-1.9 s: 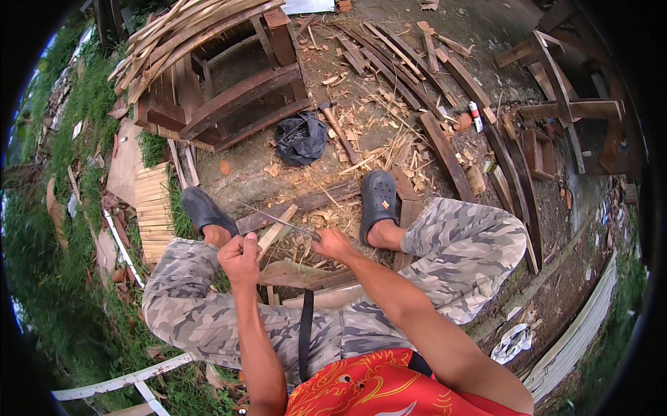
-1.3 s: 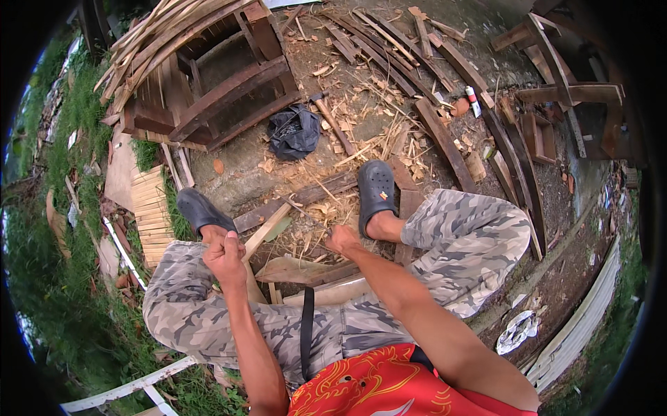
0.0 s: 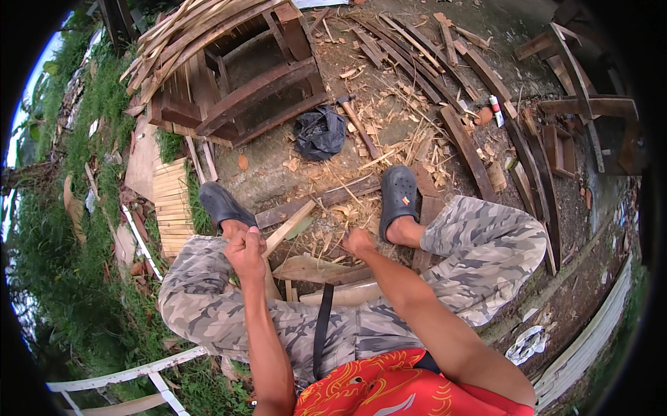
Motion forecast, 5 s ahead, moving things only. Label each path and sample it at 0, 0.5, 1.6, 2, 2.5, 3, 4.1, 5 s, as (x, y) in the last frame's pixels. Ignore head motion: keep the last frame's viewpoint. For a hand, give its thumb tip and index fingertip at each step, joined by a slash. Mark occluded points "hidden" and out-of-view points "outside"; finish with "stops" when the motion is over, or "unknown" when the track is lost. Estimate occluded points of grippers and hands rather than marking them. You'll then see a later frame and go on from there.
long machete with dark handle: (329, 216) (321, 214) (317, 214) (328, 214) (264, 223) (270, 232) (302, 217) (337, 212)
right hand: (343, 240)/(350, 238) (343, 234)/(348, 230) (327, 237)/(333, 236) (340, 237)/(346, 235) (305, 245)/(313, 242) (306, 245)/(313, 241) (333, 237)/(338, 233) (357, 242)/(364, 239)

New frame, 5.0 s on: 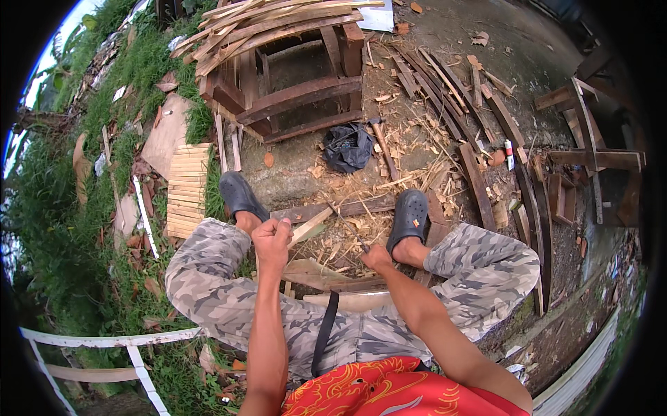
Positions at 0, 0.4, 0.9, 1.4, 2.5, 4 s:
long machete with dark handle: (348, 225) (293, 228) (286, 230) (315, 224) (348, 227) (354, 139)
pale wooden strip: (306, 228) (305, 227) (305, 228) (305, 229) (307, 226) (302, 208)
left hand: (286, 218)/(287, 236) (282, 218)/(285, 235) (283, 224)/(284, 241) (275, 227)/(276, 245) (284, 221)/(279, 222) (293, 194)/(288, 184)
right hand: (363, 256)/(369, 254) (326, 252)/(332, 250) (325, 249)/(329, 248) (336, 248)/(342, 248) (364, 255)/(369, 253) (341, 196)/(347, 196)

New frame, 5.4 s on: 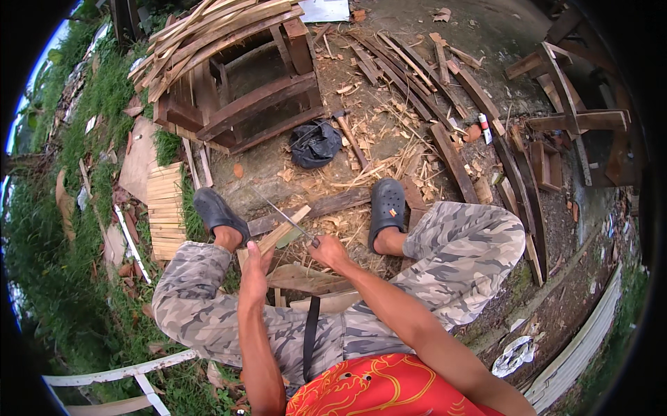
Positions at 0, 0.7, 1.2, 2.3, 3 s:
long machete with dark handle: (289, 219) (300, 219) (288, 223) (323, 226) (323, 223)
left hand: (247, 241)/(266, 242) (237, 239)/(258, 241) (230, 227)/(250, 231) (232, 233)/(255, 237) (220, 239)/(240, 242)
right hand: (307, 249)/(314, 251) (310, 247)/(317, 246) (317, 247)/(322, 244) (339, 255)/(345, 256) (338, 256)/(345, 253)

